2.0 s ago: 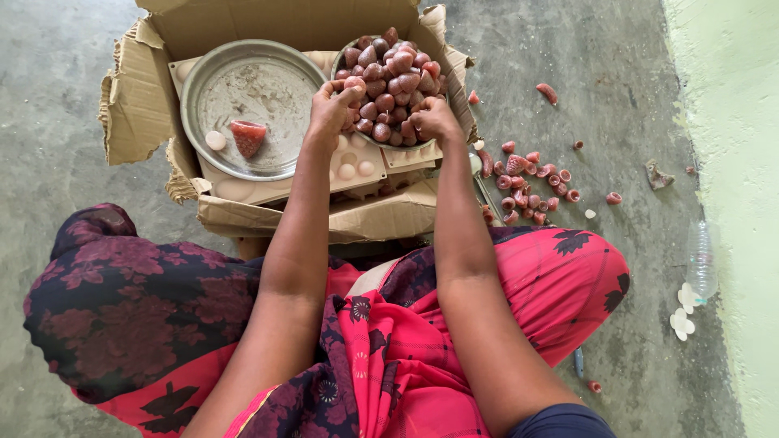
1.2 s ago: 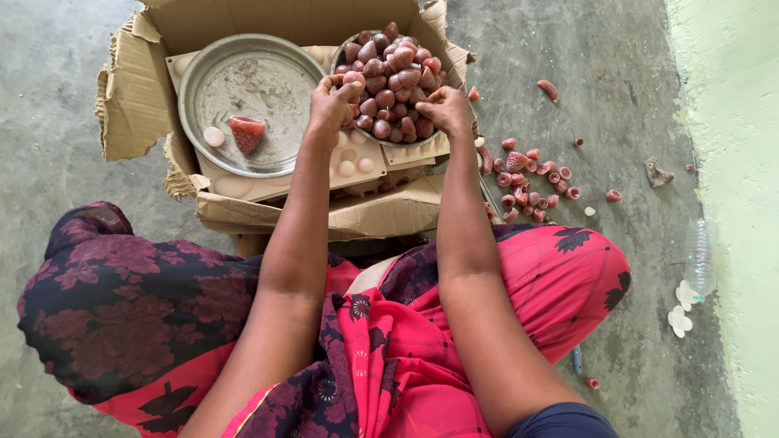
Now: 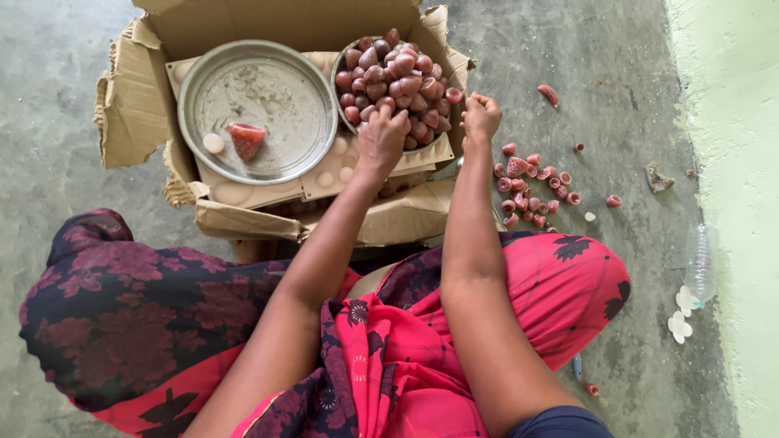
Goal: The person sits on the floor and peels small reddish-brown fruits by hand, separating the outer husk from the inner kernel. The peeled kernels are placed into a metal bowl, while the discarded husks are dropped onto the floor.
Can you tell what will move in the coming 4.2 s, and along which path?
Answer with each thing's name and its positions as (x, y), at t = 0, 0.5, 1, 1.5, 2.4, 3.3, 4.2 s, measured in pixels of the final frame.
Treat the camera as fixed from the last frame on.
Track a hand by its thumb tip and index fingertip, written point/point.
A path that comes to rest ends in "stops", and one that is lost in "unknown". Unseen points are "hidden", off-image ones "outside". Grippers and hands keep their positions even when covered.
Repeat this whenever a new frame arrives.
large red strawberry-shaped piece: (246, 141) (246, 141) (246, 141) (246, 141) (246, 141) (372, 54) (439, 92)
small white round piece: (213, 142) (213, 142) (213, 142) (213, 142) (213, 142) (272, 127) (388, 94)
left hand: (398, 121)/(402, 118) (400, 138)/(399, 136) (393, 146)/(389, 133) (333, 92)/(327, 83) (303, 104)/(294, 83) (276, 130)/(269, 120) (388, 106)/(379, 84)
right hand: (468, 99)/(470, 96) (454, 110)/(455, 104) (438, 89)/(439, 87) (446, 68)/(447, 66) (375, 55)/(374, 49) (372, 57)/(384, 48) (449, 104)/(445, 83)

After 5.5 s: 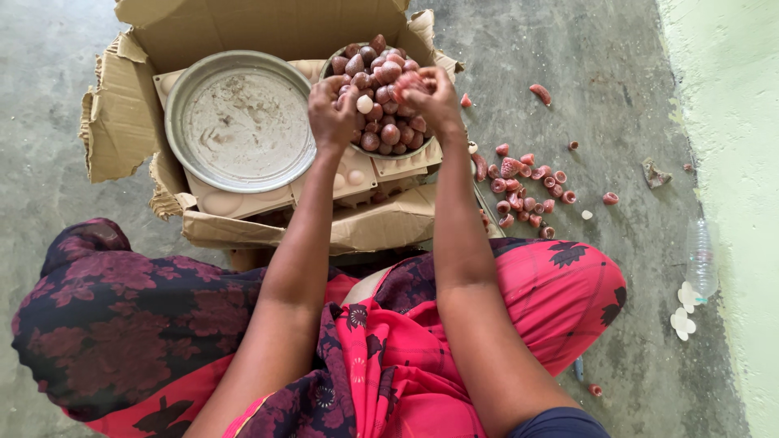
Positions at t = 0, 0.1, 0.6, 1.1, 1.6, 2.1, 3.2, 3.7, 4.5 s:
large red strawberry-shaped piece: (410, 85) (388, 72) (215, 143) (227, 167) (224, 118) (229, 114) (241, 116) stops
small reddish-brown fruit: hidden hidden hidden (396, 78) (264, 120) (268, 132) stops
left hand: (354, 86)/(344, 80) (346, 78)/(347, 82) (215, 148)/(197, 130) (230, 165)/(217, 156) (237, 125)/(218, 109) (247, 116)/(226, 106) (221, 137)/(234, 146) (236, 135)/(232, 140) (239, 131)/(227, 133)
right hand: (407, 94)/(420, 75) (377, 80)/(397, 61) (387, 91)/(408, 73) (399, 74)/(407, 71) (269, 125)/(267, 107) (292, 85)/(298, 74) (238, 157)/(232, 136) (338, 114)/(334, 84) (275, 112)/(263, 88)

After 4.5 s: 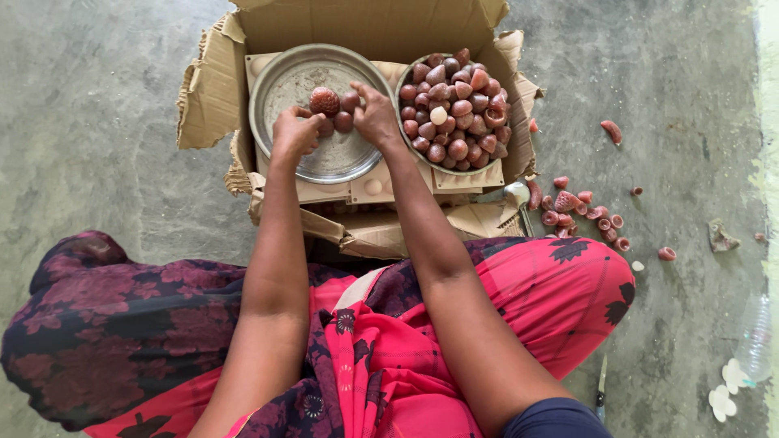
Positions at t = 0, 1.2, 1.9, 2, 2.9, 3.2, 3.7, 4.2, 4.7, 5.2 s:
small reddish-brown fruit: hidden hidden hidden hidden (392, 85) (357, 80) (343, 95) (343, 96) (346, 100) (348, 103)
small reddish-brown fruit: hidden hidden hidden hidden (311, 86) (299, 102) (301, 104) (318, 90) (324, 95) (331, 93)
left hand: (323, 117)/(311, 116) (457, 153)/(467, 144) (461, 142)/(472, 134) (455, 143)/(468, 130) (322, 95)/(308, 64) (304, 116)/(296, 87) (312, 112)/(294, 94) (309, 87)/(315, 83) (301, 98)/(306, 85) (312, 110)/(320, 89)
right hand: (358, 105)/(353, 80) (482, 140)/(492, 143) (518, 134)/(520, 138) (527, 132)/(527, 136) (392, 82)/(389, 82) (354, 77)/(355, 81) (350, 73)/(347, 78) (348, 73)/(350, 74) (344, 96)/(353, 87) (347, 108)/(348, 90)

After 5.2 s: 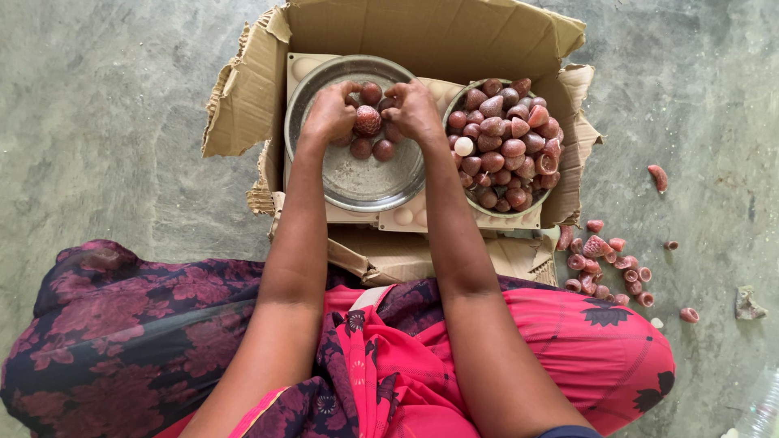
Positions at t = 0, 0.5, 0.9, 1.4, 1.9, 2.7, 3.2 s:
small reddish-brown fruit: hidden (352, 77) (344, 95) (342, 96) (340, 97) (340, 97) hidden
small reddish-brown fruit: hidden hidden hidden hidden hidden (425, 96) (400, 114)
left hand: (348, 108)/(359, 86) (361, 83)/(351, 65) (344, 88)/(335, 72) (364, 53)/(364, 48) (319, 59)/(324, 67) (337, 114)/(323, 90) (378, 106)/(364, 74)
right hand: (385, 110)/(389, 91) (382, 90)/(387, 59) (504, 96)/(513, 89) (472, 92)/(487, 94) (475, 102)/(479, 91) (428, 106)/(439, 90) (390, 146)/(388, 86)

